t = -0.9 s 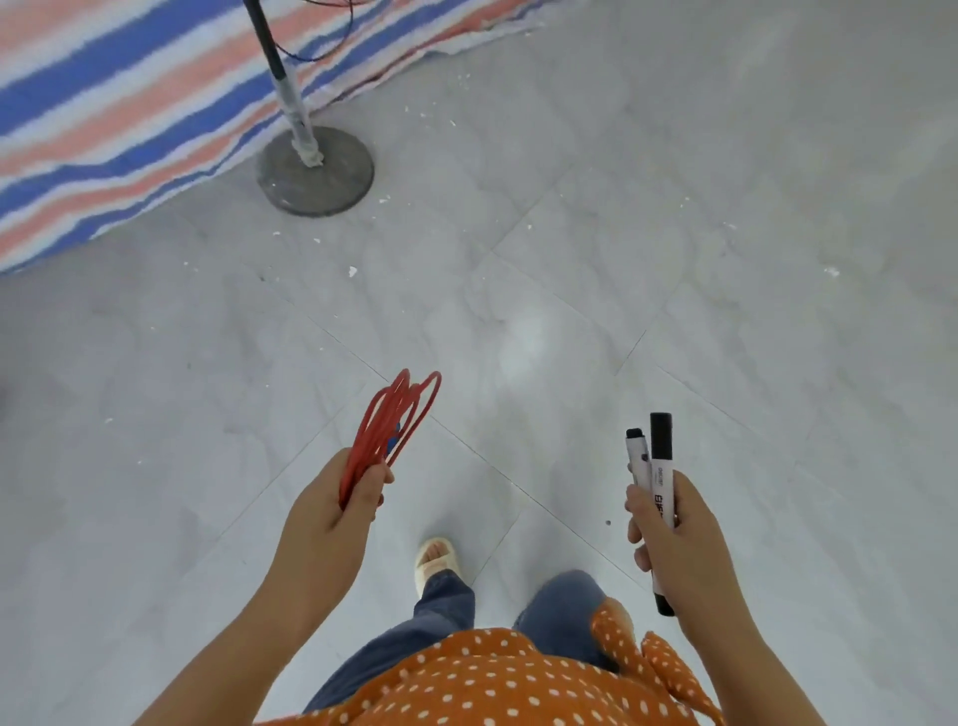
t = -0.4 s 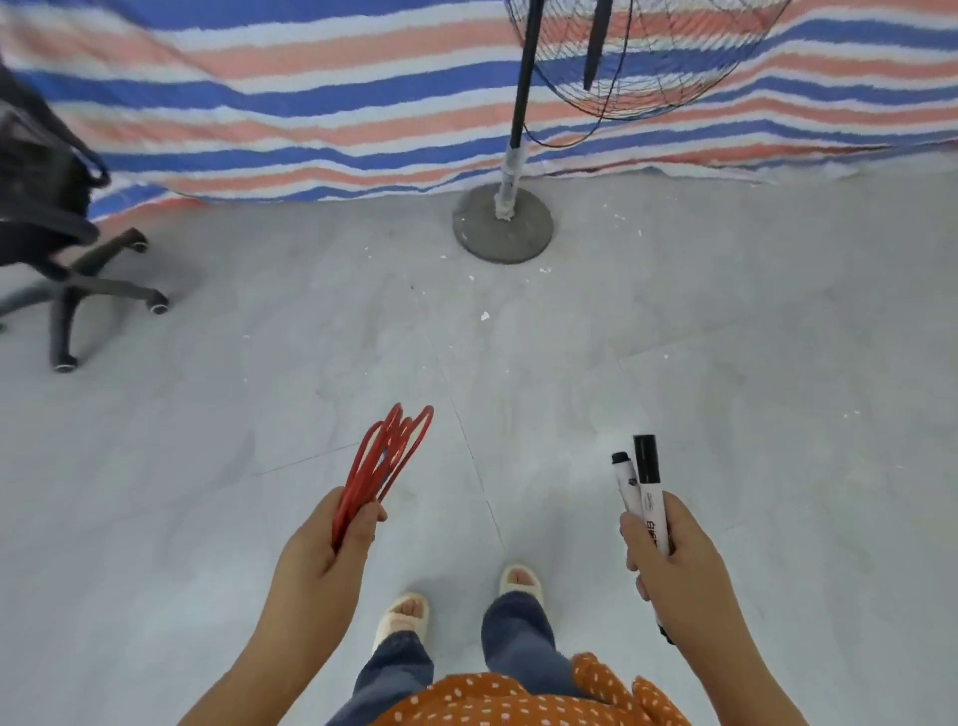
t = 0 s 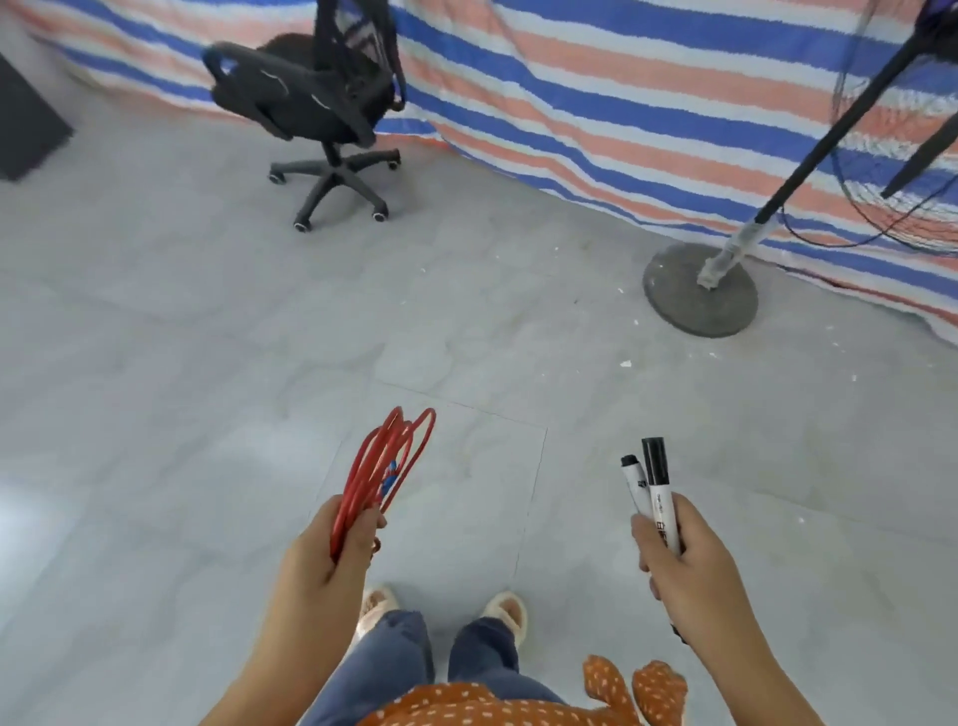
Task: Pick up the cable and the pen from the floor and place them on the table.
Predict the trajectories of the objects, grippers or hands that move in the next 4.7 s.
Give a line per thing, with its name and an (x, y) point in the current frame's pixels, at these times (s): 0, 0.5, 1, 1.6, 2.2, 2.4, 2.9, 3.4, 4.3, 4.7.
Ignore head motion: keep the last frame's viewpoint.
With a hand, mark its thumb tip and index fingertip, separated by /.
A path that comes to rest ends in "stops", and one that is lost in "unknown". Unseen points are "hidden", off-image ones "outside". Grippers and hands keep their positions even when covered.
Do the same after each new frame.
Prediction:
coiled red cable: (377, 470) outside outside outside outside outside outside hidden hidden hidden
pair of black-capped white marker pens: (654, 512) (298, 546) outside outside outside outside outside outside hidden hidden
left hand: (373, 501)/(389, 511) outside outside outside outside outside outside outside unknown
right hand: (635, 514)/(632, 519) (297, 559)/(280, 571) outside outside outside outside outside outside unknown

